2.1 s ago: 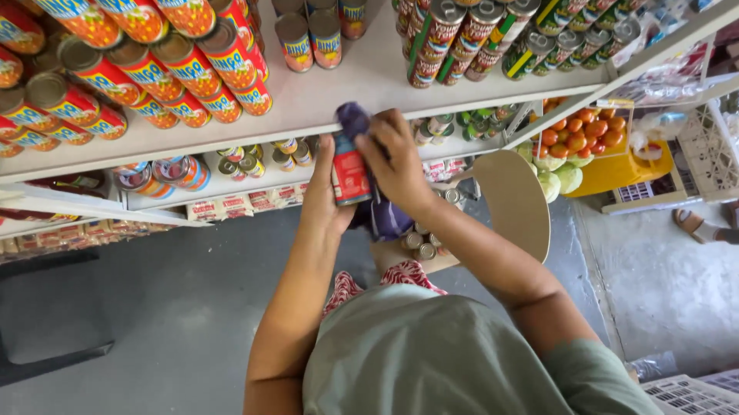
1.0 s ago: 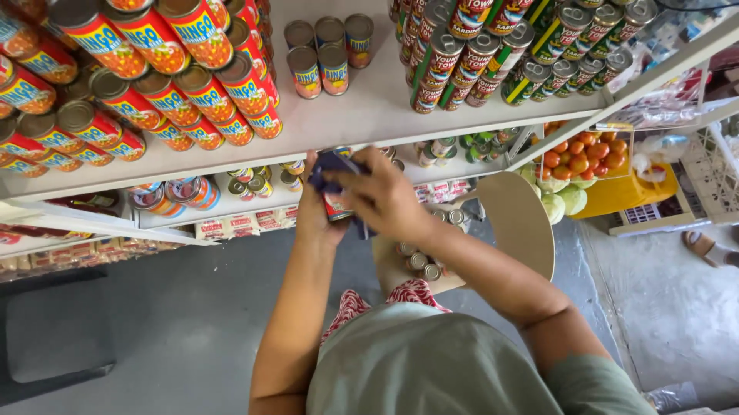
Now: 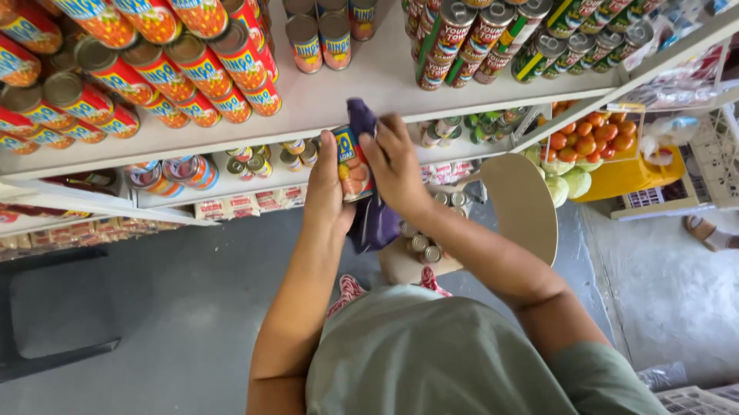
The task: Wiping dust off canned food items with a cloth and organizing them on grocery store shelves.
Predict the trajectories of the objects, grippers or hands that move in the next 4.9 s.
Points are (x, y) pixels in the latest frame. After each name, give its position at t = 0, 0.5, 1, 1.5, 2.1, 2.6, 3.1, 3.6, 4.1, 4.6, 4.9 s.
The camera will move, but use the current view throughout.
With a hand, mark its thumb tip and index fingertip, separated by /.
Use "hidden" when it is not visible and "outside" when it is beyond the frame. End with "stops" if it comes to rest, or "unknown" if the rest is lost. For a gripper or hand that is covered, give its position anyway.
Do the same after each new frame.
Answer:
purple cloth with white stripes: (372, 190) (377, 232) (359, 153) (410, 188) (363, 144) (364, 142) (367, 144) (362, 174) (348, 139) (343, 163) (359, 171)
small red and blue Bingo can: (350, 164) (328, 139) (332, 150) (334, 158) (354, 161) (344, 155) (350, 157) (341, 161) (340, 167) (330, 147) (335, 153)
left hand: (324, 135)/(347, 152) (335, 125)/(295, 120) (291, 128)/(320, 134) (305, 136)/(335, 150) (376, 172)/(351, 143) (364, 169)/(338, 135) (376, 174)/(344, 143) (325, 121)/(316, 132) (302, 129)/(345, 132) (297, 140)/(323, 134) (314, 125)/(323, 124)
right hand: (361, 138)/(367, 152) (370, 165)/(363, 176) (363, 172)/(359, 160) (407, 130)/(407, 122) (372, 164)/(370, 157) (374, 155)/(372, 152) (370, 152)/(363, 144) (353, 171)/(354, 142) (350, 152)/(345, 129) (341, 190)/(334, 163) (350, 161)/(360, 169)

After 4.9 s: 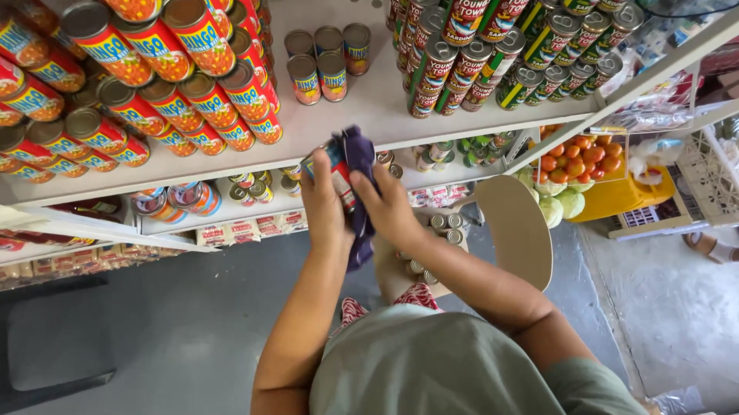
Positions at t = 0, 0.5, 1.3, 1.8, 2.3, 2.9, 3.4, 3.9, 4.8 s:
purple cloth with white stripes: (360, 190) (369, 220) (401, 181) (353, 185) (365, 189) (399, 237) (374, 193) (351, 226) (366, 180)
small red and blue Bingo can: (337, 175) (325, 167) (338, 179) (353, 196) (354, 196) (334, 190) (359, 194) (338, 179) (350, 190)
left hand: (318, 150)/(326, 149) (362, 165)/(309, 144) (314, 153)/(322, 158) (337, 166)/(354, 165) (317, 160)/(356, 166) (293, 169)/(337, 168) (324, 167)/(351, 172) (296, 171)/(350, 170) (312, 175)/(352, 188)
right hand: (352, 181)/(360, 189) (360, 172)/(355, 176) (399, 178)/(398, 162) (372, 203)/(344, 175) (374, 200)/(368, 172) (403, 225)/(378, 218) (372, 193)/(374, 167) (371, 244)/(344, 246) (364, 198)/(363, 186)

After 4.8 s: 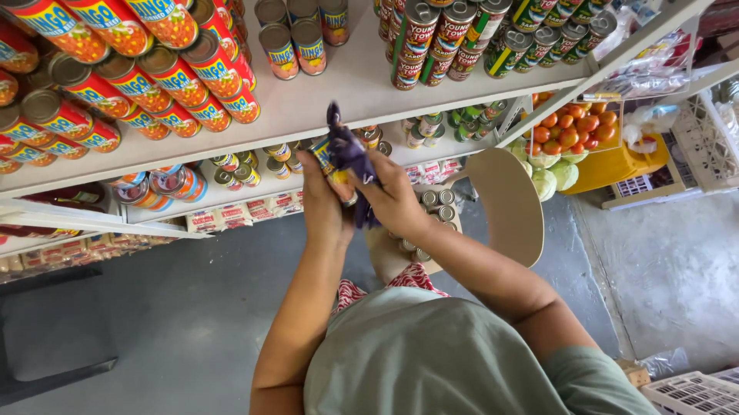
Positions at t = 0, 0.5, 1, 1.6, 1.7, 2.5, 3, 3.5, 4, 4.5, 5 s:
purple cloth with white stripes: (352, 159) (338, 166) (343, 162) (368, 222) (389, 198) (367, 138) (368, 134) (400, 175) (403, 249) (420, 233) (348, 175)
small red and blue Bingo can: (336, 169) hidden hidden (330, 155) (332, 144) (346, 70) (341, 60) hidden hidden hidden (347, 49)
small red and blue Bingo can: hidden hidden hidden hidden hidden (398, 225) (398, 225) (398, 225) (391, 250) (379, 233) (362, 213)
left hand: (294, 155)/(338, 167) (303, 161)/(325, 145) (307, 157)/(322, 140) (339, 156)/(307, 129) (339, 138)/(312, 114) (360, 93)/(340, 94) (342, 80)/(335, 80) (350, 176)/(354, 174) (389, 258)/(386, 239) (379, 228)/(364, 227) (331, 157)/(356, 155)
right hand: (351, 178)/(349, 165) (349, 190)/(327, 169) (358, 185)/(336, 148) (365, 164)/(362, 164) (369, 163)/(373, 153) (359, 91)/(367, 89) (354, 89)/(362, 84) (384, 160)/(388, 149) (400, 250)/(404, 241) (417, 222)/(422, 213) (327, 222)/(326, 169)

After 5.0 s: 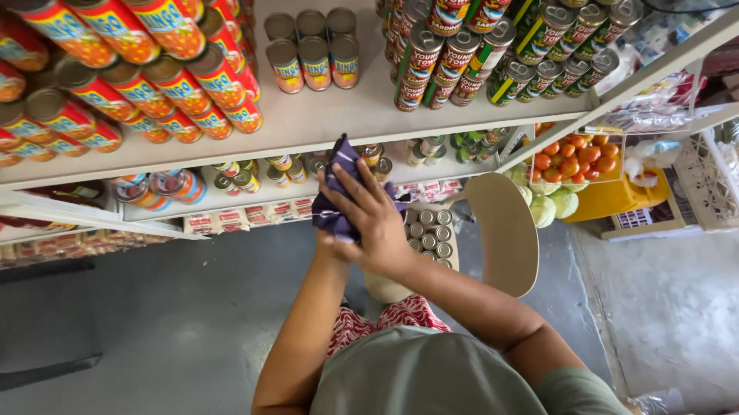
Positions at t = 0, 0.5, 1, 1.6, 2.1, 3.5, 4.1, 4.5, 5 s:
purple cloth with white stripes: (342, 194) (371, 174) (374, 187) (390, 179) (365, 179) (350, 221) (344, 214) (379, 168) (359, 171)
small red and blue Bingo can: (357, 230) (326, 195) (335, 214) (345, 185) (346, 170) (338, 180) (342, 170) (348, 164) (364, 109)
left hand: (328, 173)/(354, 172) (294, 172)/(320, 191) (308, 182)/(344, 187) (310, 162)/(344, 174) (316, 155)/(331, 155) (292, 162)/(346, 167) (306, 150)/(340, 151) (322, 131)/(352, 128) (332, 101)/(367, 106)
right hand: (316, 241)/(319, 187) (384, 150)/(384, 128) (376, 192)/(384, 151) (393, 189)/(397, 145) (347, 192)/(354, 141) (349, 250)/(340, 215) (340, 242)/(330, 204) (371, 179)/(387, 138) (347, 224)/(346, 158)

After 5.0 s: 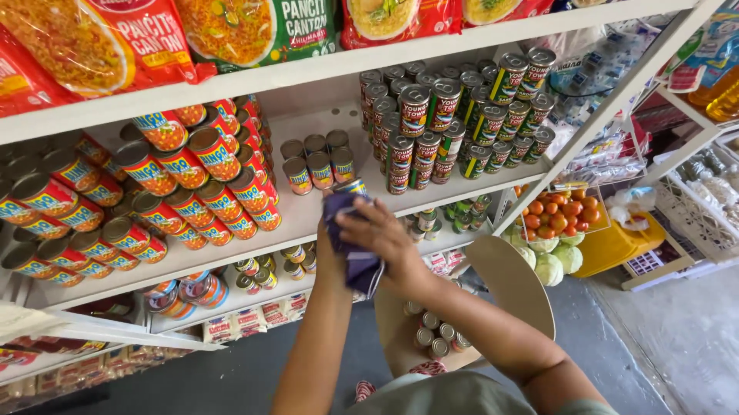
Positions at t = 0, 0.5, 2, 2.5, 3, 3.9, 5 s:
purple cloth with white stripes: (352, 240) (354, 235) (378, 230) (408, 204) (356, 254) (352, 269) (355, 251)
small red and blue Bingo can: (350, 198) (347, 197) (327, 207) (354, 214) (343, 213) (352, 224) (329, 224)
left hand: (326, 197)/(353, 197) (322, 198)/(356, 199) (333, 201)/(303, 187) (385, 230)/(350, 198) (349, 222)/(334, 195) (363, 233)/(341, 205) (328, 232)/(351, 218)
right hand: (350, 282)/(341, 233) (353, 267)/(343, 226) (366, 218)/(369, 217) (400, 206)/(407, 184) (358, 266)/(344, 239) (371, 280)/(341, 251) (343, 270)/(341, 237)

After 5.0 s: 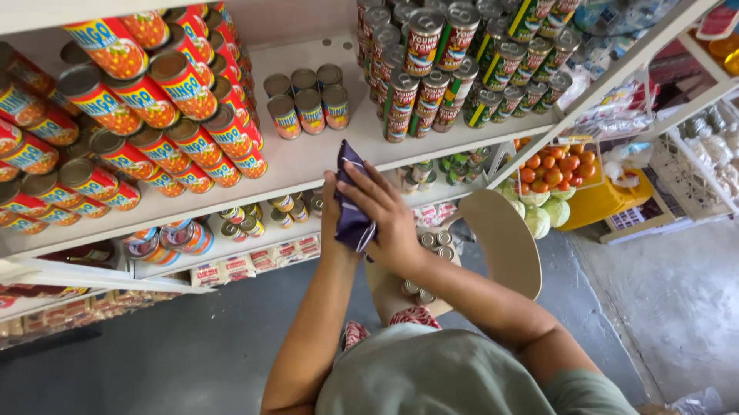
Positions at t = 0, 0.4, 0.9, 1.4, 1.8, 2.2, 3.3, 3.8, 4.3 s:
purple cloth with white stripes: (353, 202) (363, 183) (329, 161) (326, 155) (345, 165) (410, 259) (374, 194) (344, 189) (360, 247)
small red and blue Bingo can: (325, 171) (318, 169) (294, 138) stops
small red and blue Bingo can: (402, 249) (402, 249) (402, 249) (402, 249) (402, 249) (402, 249) (353, 176) (326, 177) (322, 184)
left hand: (323, 176)/(349, 162) (337, 163)/(307, 155) (316, 141)/(280, 124) (307, 141)/(277, 119) (323, 180)/(301, 163) (386, 276)/(376, 258) (333, 171)/(371, 183) (296, 161)/(332, 179) (277, 166)/(309, 190)
right hand: (340, 222)/(339, 185) (349, 175)/(353, 188) (312, 164)/(321, 157) (323, 159)/(318, 144) (350, 172)/(345, 159) (408, 259)/(412, 243) (364, 210)/(360, 179) (342, 199)/(339, 172) (357, 255)/(347, 240)

